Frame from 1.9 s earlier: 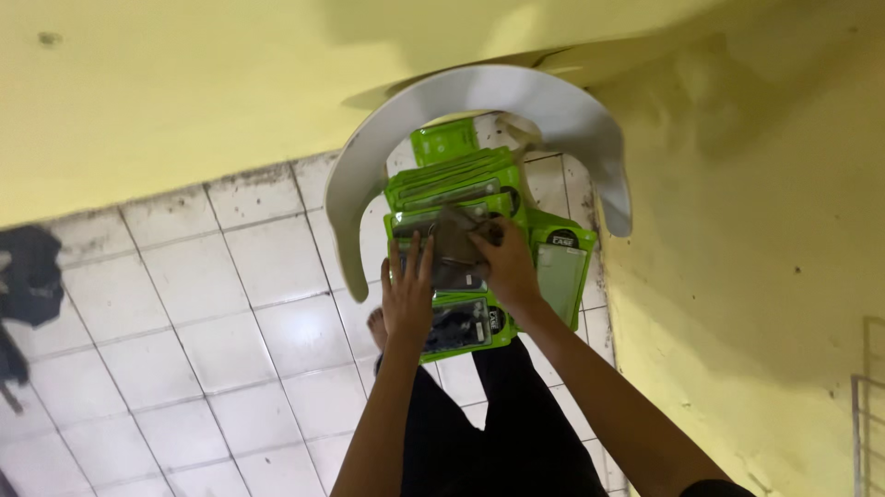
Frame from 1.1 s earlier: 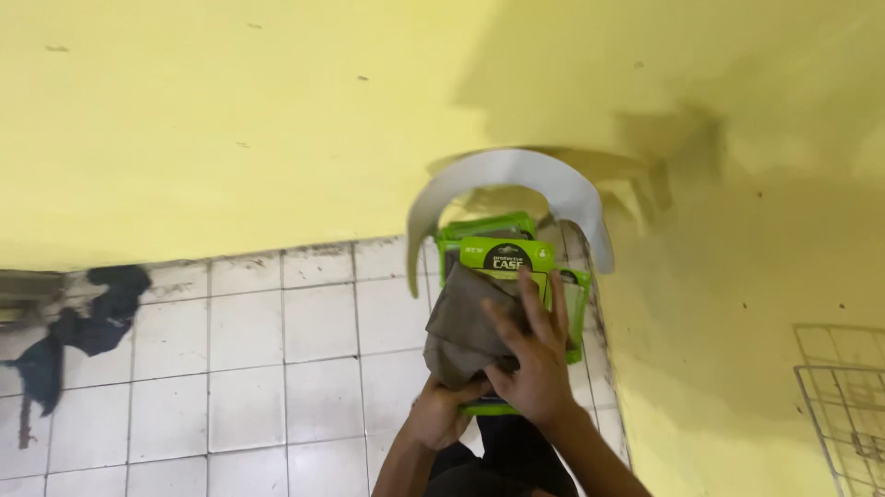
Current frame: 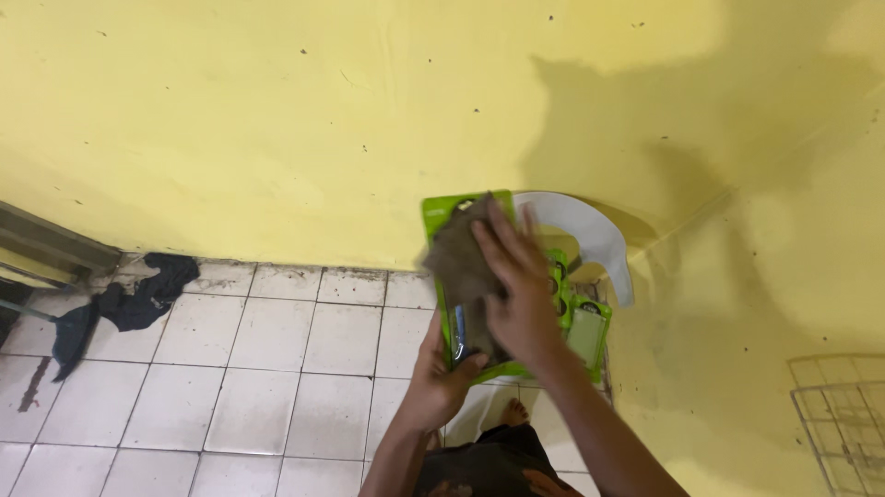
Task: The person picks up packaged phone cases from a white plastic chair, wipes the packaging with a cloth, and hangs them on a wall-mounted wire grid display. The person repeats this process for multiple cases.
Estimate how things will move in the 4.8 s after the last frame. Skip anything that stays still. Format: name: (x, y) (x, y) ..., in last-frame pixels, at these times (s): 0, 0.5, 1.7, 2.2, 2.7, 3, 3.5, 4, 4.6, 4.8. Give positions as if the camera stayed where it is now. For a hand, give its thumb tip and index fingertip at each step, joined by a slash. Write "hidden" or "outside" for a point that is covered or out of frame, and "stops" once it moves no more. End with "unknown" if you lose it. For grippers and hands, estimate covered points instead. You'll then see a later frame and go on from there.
gray-brown wiping cloth: (465, 255) (447, 341) (428, 293) (556, 320) (545, 269) (567, 266) stops
smoky gray phone case in green packaging: (473, 287) (423, 278) (437, 304) (477, 314) (500, 342) (477, 343) (335, 405) (131, 405) outside outside
left hand: (482, 359)/(462, 291) (422, 332)/(410, 282) (405, 301)/(437, 283) (451, 298)/(482, 293) (477, 329)/(502, 324) (446, 337)/(473, 322) (296, 425)/(322, 387) (114, 442)/(64, 422) outside outside
right hand: (494, 288)/(477, 228) (478, 352)/(450, 324) (447, 327)/(424, 298) (572, 313)/(571, 292) (545, 294)/(546, 265) (526, 314)/(529, 286) (346, 406)/(337, 342) (156, 397)/(155, 387) (25, 25)/(28, 9) outside

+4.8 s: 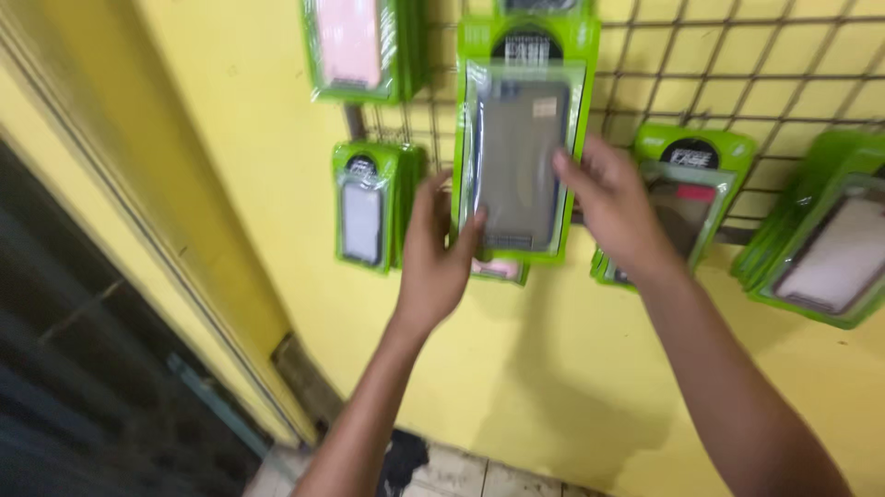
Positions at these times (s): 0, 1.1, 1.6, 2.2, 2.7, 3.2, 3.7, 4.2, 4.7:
smoky gray phone case in green packaging: (520, 145) outside (482, 38) hidden hidden hidden hidden hidden hidden
left hand: (480, 215)/(455, 172) (465, 70)/(450, 17) (488, 259)/(506, 242) outside outside outside outside outside outside
right hand: (561, 163)/(546, 148) (539, 17)/(547, 53) (575, 296)/(557, 308) outside outside outside outside outside outside

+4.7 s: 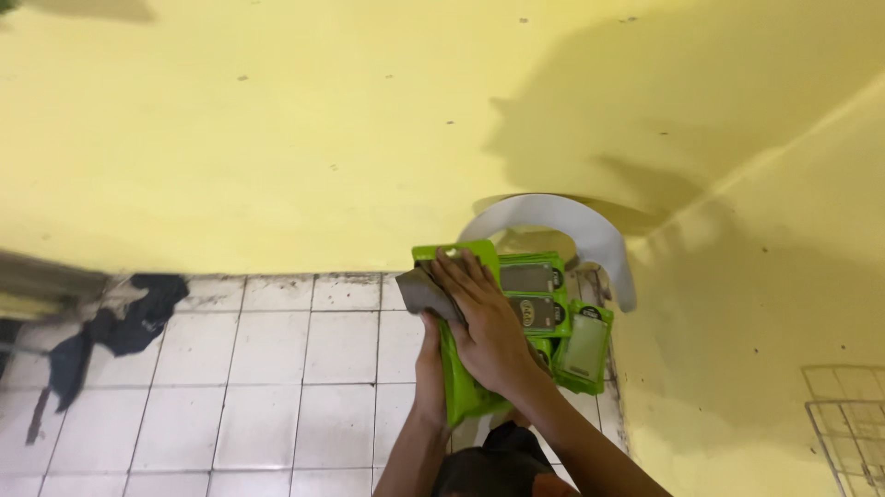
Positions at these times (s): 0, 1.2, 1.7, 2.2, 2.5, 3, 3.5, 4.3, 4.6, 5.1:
gray-brown wiping cloth: (431, 293) (502, 324) (329, 400) (428, 401) (529, 340) (523, 304) (484, 331) stops
Batman phone case in green packaging: (465, 331) (334, 311) (400, 353) (410, 323) (464, 375) (487, 389) (378, 408) outside outside outside
left hand: (427, 317)/(469, 295) (317, 306)/(327, 280) (360, 347)/(390, 316) (364, 316)/(399, 291) (429, 354)/(449, 349) (454, 370)/(477, 363) (331, 409)/(348, 388) (87, 480)/(80, 467) outside outside
right hand: (447, 313)/(434, 261) (512, 307)/(508, 268) (384, 382)/(346, 336) (471, 414)/(434, 373) (542, 342)/(536, 317) (530, 321)/(538, 292) (386, 375)/(395, 380) (119, 461)/(125, 451) outside outside

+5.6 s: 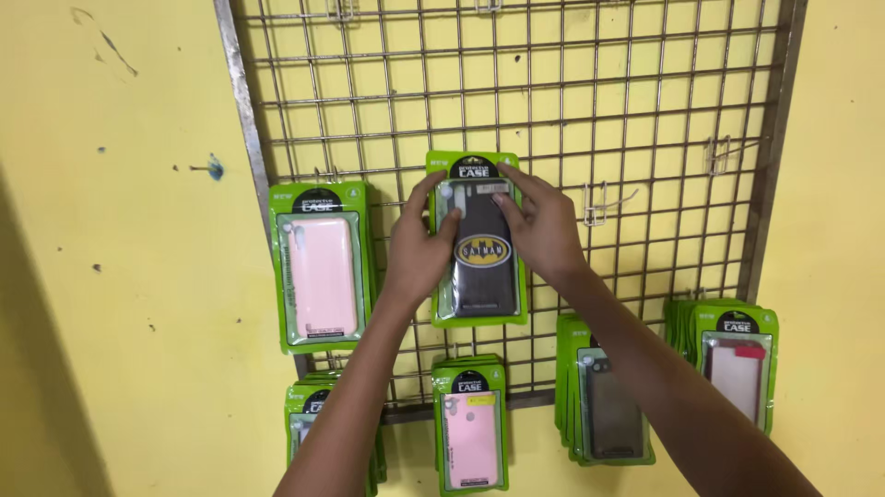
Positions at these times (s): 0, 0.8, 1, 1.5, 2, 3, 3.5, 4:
left hand: (460, 206)/(445, 163) (492, 314)/(469, 276) (534, 429)/(532, 401) outside outside outside outside outside
right hand: (494, 194)/(496, 157) (556, 307)/(562, 266) (627, 440)/(618, 415) outside outside outside outside outside

